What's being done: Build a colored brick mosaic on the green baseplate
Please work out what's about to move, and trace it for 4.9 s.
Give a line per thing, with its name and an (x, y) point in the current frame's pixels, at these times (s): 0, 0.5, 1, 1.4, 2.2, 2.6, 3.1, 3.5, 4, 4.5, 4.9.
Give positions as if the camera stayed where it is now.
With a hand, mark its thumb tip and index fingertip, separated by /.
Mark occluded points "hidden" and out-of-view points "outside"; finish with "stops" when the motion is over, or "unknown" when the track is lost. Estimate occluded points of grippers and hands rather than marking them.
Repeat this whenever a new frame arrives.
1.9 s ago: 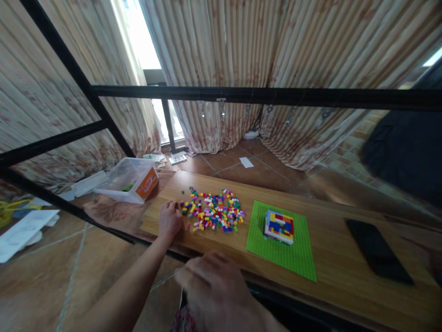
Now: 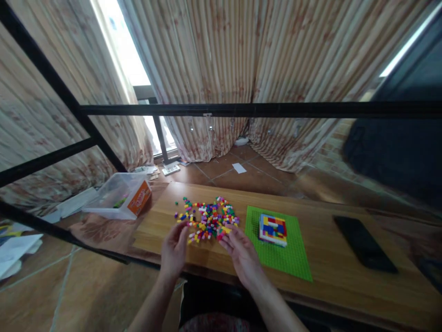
long yellow brick: (226, 231) (251, 270) (293, 317) (314, 270) (272, 224) stops
left hand: (190, 229)/(190, 225) (258, 276)/(252, 282) (284, 317)/(277, 331) (231, 242)/(229, 252) (225, 227)/(224, 222) (236, 229)/(234, 222) (266, 232)/(268, 224) (268, 233)/(270, 225) (264, 237)/(269, 228) (263, 237)/(265, 224) (264, 237)/(267, 225)
right hand: (231, 234)/(227, 228) (255, 280)/(249, 269) (302, 322)/(283, 308) (321, 273)/(306, 260) (278, 225)/(273, 225) (276, 224)/(273, 224) (275, 225)/(273, 223) (276, 223)/(273, 224) (276, 224)/(272, 226) stops

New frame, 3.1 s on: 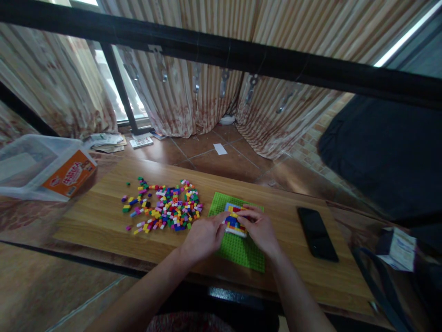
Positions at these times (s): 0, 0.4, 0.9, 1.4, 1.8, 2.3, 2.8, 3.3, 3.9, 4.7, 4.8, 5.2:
right hand: (238, 216)/(236, 214) (238, 214)/(236, 215) (239, 216)/(234, 218) (239, 216)/(236, 219) (239, 216)/(236, 220) (241, 217)/(240, 222) (244, 221)/(235, 222) stops

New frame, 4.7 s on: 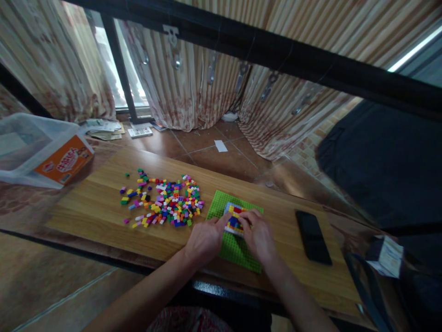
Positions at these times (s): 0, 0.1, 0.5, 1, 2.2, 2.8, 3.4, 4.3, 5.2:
small red brick: hidden hidden hidden (238, 217) (225, 261) (213, 278) (172, 256) hidden hidden
left hand: (222, 228)/(229, 214) (222, 229)/(230, 214) (221, 231)/(232, 213) (222, 229)/(232, 214) (226, 255)/(230, 240) (216, 281)/(214, 272) (174, 258)/(175, 257) (166, 226)/(171, 212) (163, 189)/(157, 188)
right hand: (241, 216)/(237, 220) (241, 217)/(237, 221) (240, 217)/(235, 223) (242, 215)/(243, 216) (225, 277)/(224, 267) (211, 283)/(206, 280) (168, 262)/(167, 261) (179, 227)/(176, 224) (181, 234)/(176, 233)

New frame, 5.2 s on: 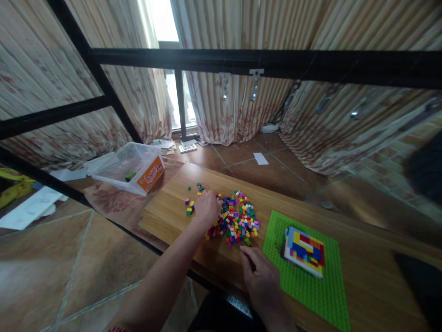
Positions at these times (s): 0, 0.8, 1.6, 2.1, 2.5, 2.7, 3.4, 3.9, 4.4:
white brick: hidden (236, 234) (231, 234) (236, 238) (232, 235) (228, 231) hidden hidden hidden
left hand: (219, 202)/(214, 201) (245, 240)/(241, 235) (239, 239)/(236, 230) (244, 243)/(238, 238) (239, 240)/(233, 234) (234, 235)/(229, 230) (230, 229)/(231, 224) (239, 235)/(238, 240) (229, 230)/(230, 235)
right hand: (245, 253)/(238, 250) (244, 236)/(240, 243) (244, 230)/(239, 224) (240, 232)/(233, 237) (243, 228)/(238, 230) (241, 221)/(237, 220) (246, 211)/(243, 209) (237, 235)/(236, 234) (237, 228)/(235, 227)

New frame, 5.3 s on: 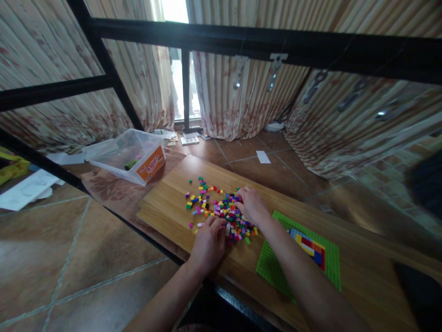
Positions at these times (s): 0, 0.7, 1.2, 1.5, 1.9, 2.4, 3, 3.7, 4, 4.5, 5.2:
left hand: (224, 227)/(231, 225) (236, 214)/(234, 217) (238, 225)/(238, 231) (235, 223)/(237, 226) (238, 224)/(243, 221) (235, 220)/(235, 225) (232, 219)/(234, 228) (229, 209)/(229, 219) (231, 209)/(231, 220) (236, 221)/(236, 228) (191, 206)/(190, 204)
right hand: (236, 202)/(235, 199) (235, 221)/(234, 216) (237, 215)/(233, 216) (239, 213)/(234, 212) (235, 217)/(231, 217) (238, 220)/(233, 222) (238, 220)/(232, 221) (243, 214)/(237, 216) (243, 214)/(237, 214) (240, 217)/(236, 216) (246, 218)/(241, 217)

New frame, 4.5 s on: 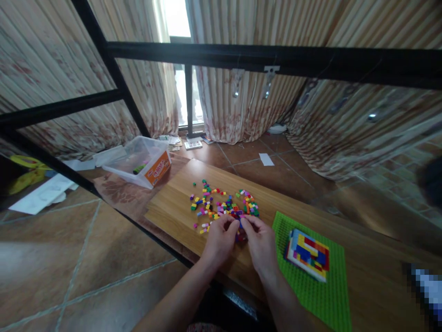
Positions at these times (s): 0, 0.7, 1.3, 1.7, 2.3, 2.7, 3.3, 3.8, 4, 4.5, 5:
small yellow brick: hidden hidden hidden hidden hidden hidden hidden hidden hidden (255, 272) (260, 282)
left hand: (239, 221)/(238, 228) (195, 208)/(194, 206) (199, 216)/(203, 215) (189, 224)/(194, 214) (193, 222)/(196, 223) (208, 218)/(208, 213) (205, 222)/(200, 218) (209, 217)/(204, 214) (226, 233)/(221, 224) (260, 281)/(252, 271) (264, 286)/(258, 279)
right hand: (243, 217)/(238, 216) (248, 219)/(244, 217) (229, 234)/(224, 231) (230, 242)/(223, 241) (228, 252)/(220, 251) (227, 251)/(220, 250) (225, 249)/(220, 252) (226, 248)/(221, 250) (239, 243)/(232, 241) (264, 278)/(251, 274) (264, 284)/(255, 287)

